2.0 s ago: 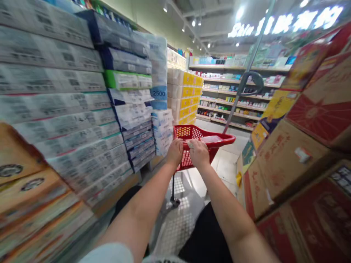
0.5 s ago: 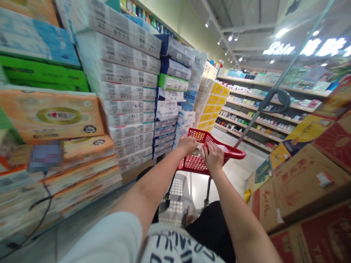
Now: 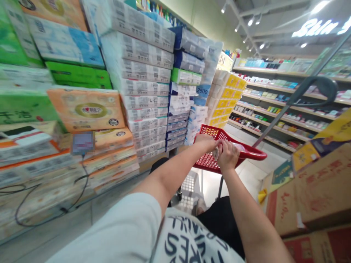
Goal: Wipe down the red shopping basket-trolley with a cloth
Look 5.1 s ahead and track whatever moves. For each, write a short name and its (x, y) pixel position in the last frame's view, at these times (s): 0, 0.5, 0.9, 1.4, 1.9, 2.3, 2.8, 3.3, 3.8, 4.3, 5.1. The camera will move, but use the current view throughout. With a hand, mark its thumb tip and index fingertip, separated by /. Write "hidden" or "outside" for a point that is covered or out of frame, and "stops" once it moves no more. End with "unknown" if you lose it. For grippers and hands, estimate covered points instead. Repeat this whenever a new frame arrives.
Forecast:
small pale cloth: (217, 152) (215, 150) (214, 151) (217, 153) (214, 148) (201, 140) hidden hidden hidden hidden hidden
left hand: (222, 142)/(211, 144) (214, 142)/(208, 146) (215, 143)/(211, 144) (215, 143)/(211, 145) (216, 142)/(212, 145) (199, 132)/(201, 128) (207, 143)/(209, 146) (205, 142)/(208, 145) stops
right hand: (221, 146)/(222, 141) (219, 145)/(220, 141) (220, 145)/(221, 140) (220, 145)/(220, 141) (220, 144)/(219, 140) (200, 144)/(203, 134) (208, 144)/(208, 142) (207, 143)/(208, 144) (209, 141)/(209, 145) (208, 144)/(207, 144) (210, 145)/(209, 143)

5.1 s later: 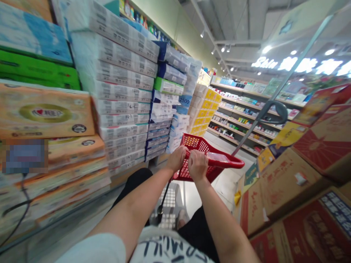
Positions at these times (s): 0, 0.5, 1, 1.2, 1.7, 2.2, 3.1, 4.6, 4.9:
small pale cloth: hidden hidden hidden hidden hidden hidden (201, 158) (201, 156) (207, 167)
left hand: (186, 152)/(190, 153) (186, 152)/(189, 153) (185, 151)/(189, 153) (186, 152)/(189, 154) (184, 153)/(187, 154) (184, 152)/(187, 153) (196, 154)/(194, 156) (193, 153)/(189, 156) (193, 152)/(189, 155)
right hand: (192, 154)/(191, 152) (194, 153)/(192, 154) (194, 154)/(193, 152) (195, 152)/(194, 157) (193, 153)/(193, 156) (195, 152)/(193, 151) (204, 154)/(203, 151) (205, 149)/(204, 150) (201, 150)/(201, 152)

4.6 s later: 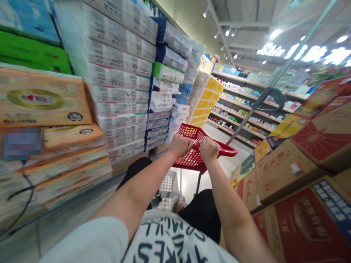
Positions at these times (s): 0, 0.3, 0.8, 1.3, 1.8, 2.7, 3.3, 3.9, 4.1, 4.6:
small pale cloth: (200, 146) (206, 156) (204, 146) (203, 144) (202, 143) (199, 143) (199, 142) (202, 141) stops
left hand: (193, 142)/(189, 145) (193, 142)/(188, 145) (193, 142)/(189, 144) (192, 142)/(188, 144) (191, 142)/(187, 144) (186, 141)/(183, 144) (188, 141)/(185, 145) (189, 141)/(186, 145) stops

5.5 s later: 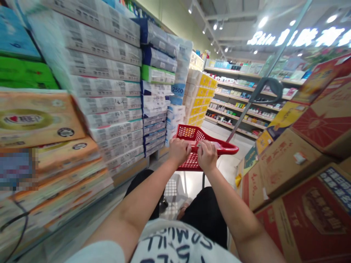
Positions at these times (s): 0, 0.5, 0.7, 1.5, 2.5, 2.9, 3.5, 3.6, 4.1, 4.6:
red shopping basket-trolley: (200, 148) (199, 147) (199, 147) (200, 147) (195, 146) (194, 147) stops
small pale cloth: (199, 147) hidden hidden hidden (199, 139) (197, 141) (197, 138) (198, 138) (196, 141) (196, 138)
left hand: (190, 144)/(188, 147) (188, 144)/(186, 148) (189, 144)/(186, 147) (190, 144)/(188, 148) (195, 146)/(190, 145) (190, 144)/(187, 145) (186, 142)/(184, 145) (186, 142)/(183, 145) (184, 143)/(182, 146) (182, 142)/(181, 145)
right hand: (200, 144)/(197, 140) (194, 143)/(191, 141) (194, 145)/(191, 140) (197, 143)/(195, 138) (200, 137)/(200, 141) (200, 139)/(198, 139) unknown

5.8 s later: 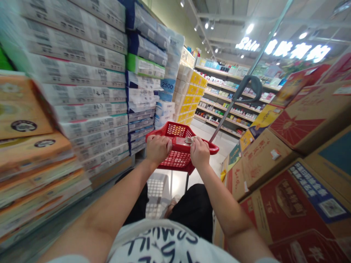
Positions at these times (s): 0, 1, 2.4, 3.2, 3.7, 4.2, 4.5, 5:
red shopping basket-trolley: (180, 146) (180, 146) (180, 146) (180, 147) (181, 149) (184, 149) (185, 149) (187, 148)
small pale cloth: (189, 141) (185, 137) (180, 144) (183, 148) (180, 149) (178, 149) (183, 148) (184, 149)
left hand: (171, 141)/(170, 145) (171, 141)/(170, 144) (172, 142)/(170, 145) (172, 143)/(170, 146) (171, 143)/(170, 146) (173, 144)/(172, 146) (176, 144)/(176, 146) (179, 143)/(177, 146)
right hand: (194, 144)/(193, 139) (189, 136)/(188, 140) (183, 153)/(183, 142) (189, 153)/(184, 143) (184, 155)/(178, 147) (179, 160)/(175, 150) (186, 153)/(181, 144) (188, 155)/(184, 144)

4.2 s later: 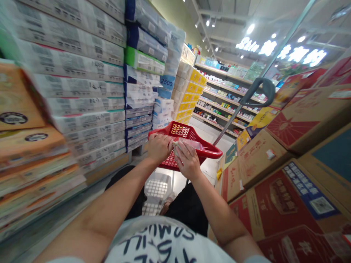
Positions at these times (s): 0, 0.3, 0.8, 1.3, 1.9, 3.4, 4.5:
small pale cloth: (177, 148) (181, 147) (182, 147) (187, 149) (182, 151) (186, 148) (180, 138)
right hand: (178, 158)/(174, 148) (185, 151)/(180, 142) (186, 154)/(183, 143) (192, 155)/(186, 146) (186, 156)/(179, 150) (191, 148)/(188, 139) (183, 140)/(179, 133)

